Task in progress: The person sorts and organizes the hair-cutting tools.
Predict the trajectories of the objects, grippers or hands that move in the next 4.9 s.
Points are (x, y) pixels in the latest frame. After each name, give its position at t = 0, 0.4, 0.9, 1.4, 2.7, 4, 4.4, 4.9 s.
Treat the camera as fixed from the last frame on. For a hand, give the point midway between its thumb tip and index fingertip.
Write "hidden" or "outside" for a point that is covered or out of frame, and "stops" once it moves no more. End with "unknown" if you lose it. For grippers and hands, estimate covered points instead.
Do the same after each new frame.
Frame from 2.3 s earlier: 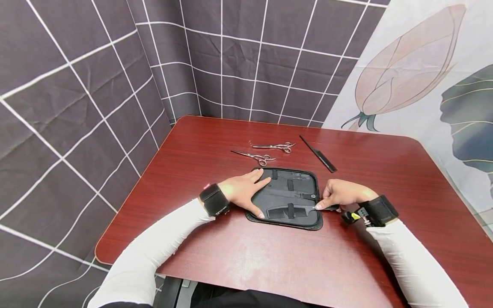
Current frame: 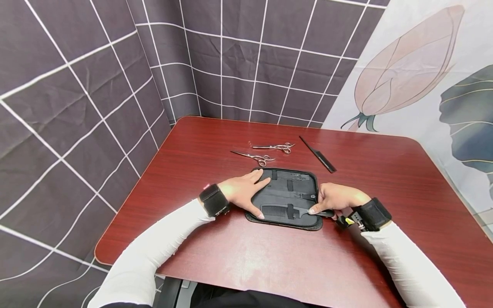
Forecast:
wide black comb with handle: (297, 211) (296, 212) (294, 212) (293, 211) (289, 211) stops

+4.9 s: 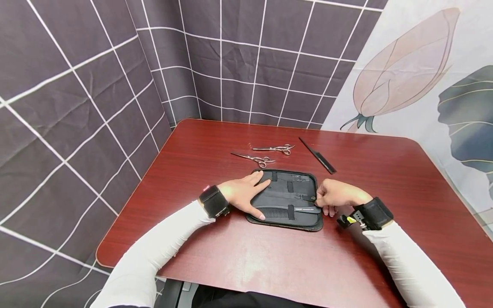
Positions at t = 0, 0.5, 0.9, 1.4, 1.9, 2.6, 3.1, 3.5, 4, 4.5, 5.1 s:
right hand: (325, 208) (326, 208) (326, 214) (326, 214) (325, 213) (322, 175) (313, 149) (312, 139) (317, 144) (317, 149) (318, 152)

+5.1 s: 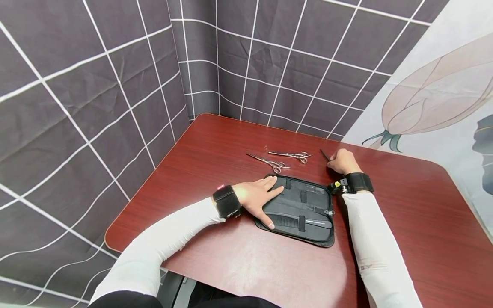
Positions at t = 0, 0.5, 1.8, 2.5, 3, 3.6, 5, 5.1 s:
thin black rat-tail comb: (332, 165) (336, 162) (348, 155) (355, 162) (363, 173) (344, 198) (338, 214) (338, 214)
right hand: (336, 165) (336, 157) (358, 151) (368, 159) (376, 165) (360, 187) (360, 212) (360, 213)

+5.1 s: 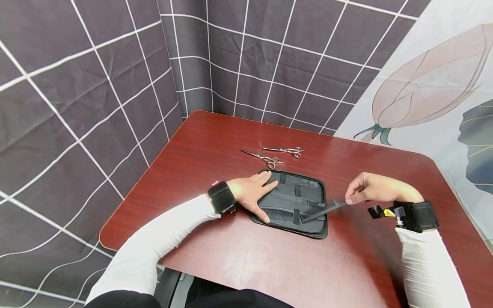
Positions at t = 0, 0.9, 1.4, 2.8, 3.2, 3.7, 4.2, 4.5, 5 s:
thin black rat-tail comb: (331, 207) (331, 209) (331, 211) (333, 220) (333, 221) (333, 224) (331, 225) (327, 225) (322, 224)
right hand: (353, 205) (350, 209) (349, 211) (343, 221) (349, 221) (352, 228) (348, 229) (344, 230) (341, 231)

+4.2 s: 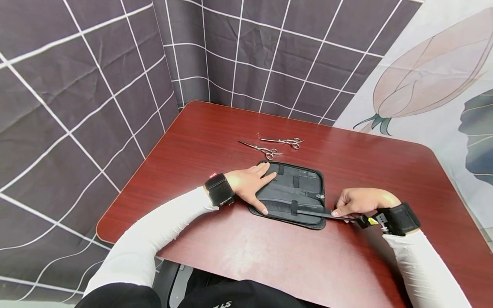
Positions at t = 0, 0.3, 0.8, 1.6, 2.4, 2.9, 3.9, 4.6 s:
thin black rat-tail comb: (329, 216) (326, 216) (321, 215) (318, 214) (315, 213) (313, 213) stops
right hand: (346, 220) (343, 221) (339, 221) (336, 222) (333, 222) (331, 220) (345, 227) (343, 228)

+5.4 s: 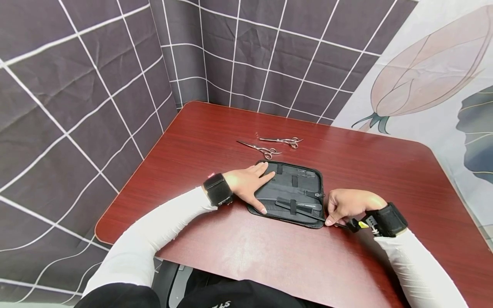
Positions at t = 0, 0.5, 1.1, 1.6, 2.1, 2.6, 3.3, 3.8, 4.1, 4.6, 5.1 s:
thin black rat-tail comb: (308, 213) (306, 212) (305, 212) (304, 211) (304, 212) (303, 211) (300, 210) (299, 210) stops

